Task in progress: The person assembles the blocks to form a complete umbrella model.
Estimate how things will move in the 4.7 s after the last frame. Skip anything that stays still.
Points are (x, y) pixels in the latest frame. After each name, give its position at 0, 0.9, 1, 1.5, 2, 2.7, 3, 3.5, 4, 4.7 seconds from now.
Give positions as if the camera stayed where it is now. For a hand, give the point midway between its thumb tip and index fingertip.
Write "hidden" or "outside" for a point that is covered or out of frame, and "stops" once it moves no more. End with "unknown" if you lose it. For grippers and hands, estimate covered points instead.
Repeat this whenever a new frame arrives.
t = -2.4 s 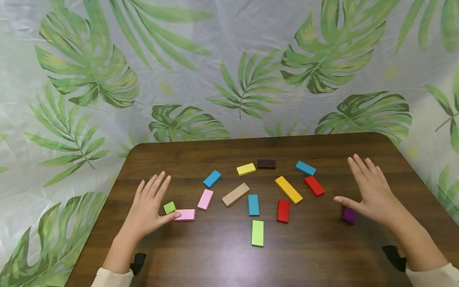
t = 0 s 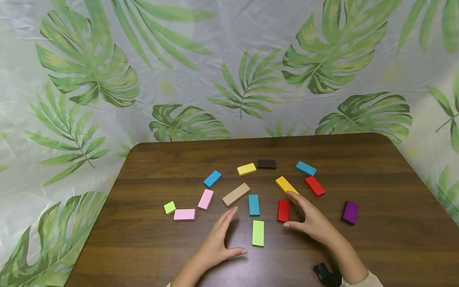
lime green rectangular block: (258, 234) (258, 234) (258, 233) (260, 235) (265, 238) stops
red rectangular block: (283, 210) (283, 210) (283, 210) (283, 210) (278, 209) (273, 209) (272, 209) (269, 211) (265, 212) (264, 214)
left hand: (245, 228) (258, 229) (259, 229) (261, 231) (266, 235) (266, 234) stops
right hand: (287, 207) (285, 209) (285, 209) (285, 208) (280, 207) (275, 207) (277, 206) (273, 207) (269, 209) (268, 211)

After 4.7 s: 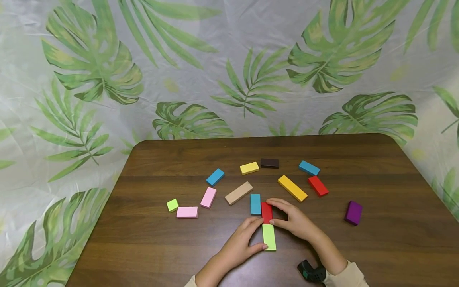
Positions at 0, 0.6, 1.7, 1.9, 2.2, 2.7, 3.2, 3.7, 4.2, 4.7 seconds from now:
teal blue rectangular block: (255, 204) (255, 204) (255, 204) (255, 204) (255, 204) (255, 204) (255, 204) (255, 200) (254, 193) (259, 192)
right hand: (271, 210) (269, 214) (272, 222) stops

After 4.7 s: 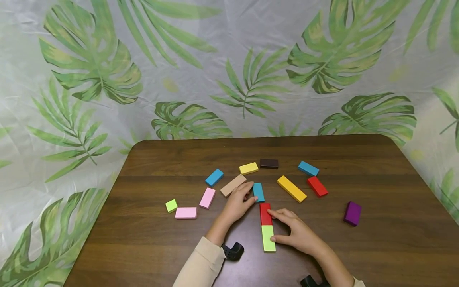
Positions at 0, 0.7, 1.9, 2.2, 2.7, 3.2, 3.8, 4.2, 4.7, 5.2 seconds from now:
left hand: (259, 189) (263, 190) (263, 190) (263, 190) (264, 195) stops

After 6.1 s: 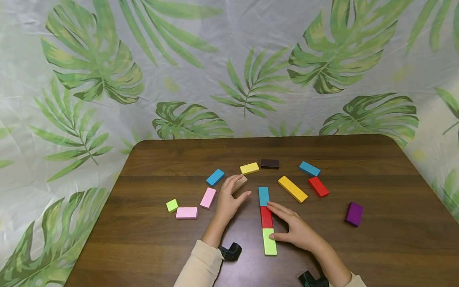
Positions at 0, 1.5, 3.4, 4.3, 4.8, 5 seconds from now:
long tan wooden block: (235, 185) (239, 183) (249, 182) stops

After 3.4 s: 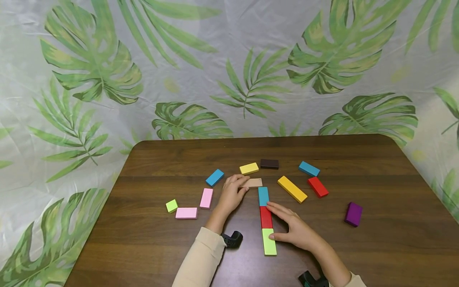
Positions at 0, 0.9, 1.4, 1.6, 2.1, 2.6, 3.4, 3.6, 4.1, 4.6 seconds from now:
left hand: (252, 181) (252, 182) (255, 184) (257, 185) (261, 189) (263, 194) stops

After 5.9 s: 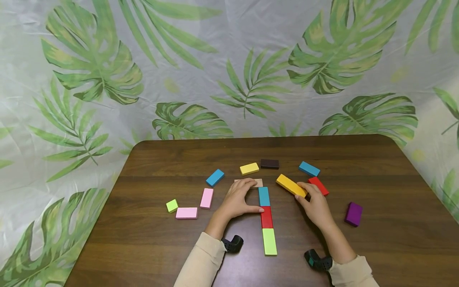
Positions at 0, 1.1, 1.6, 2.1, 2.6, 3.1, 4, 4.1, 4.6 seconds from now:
long orange-yellow block: (291, 186) (279, 183) stops
right hand: (299, 189) (287, 183) (285, 182) (284, 182) (284, 182) (286, 178) (307, 174) (310, 175) (318, 180)

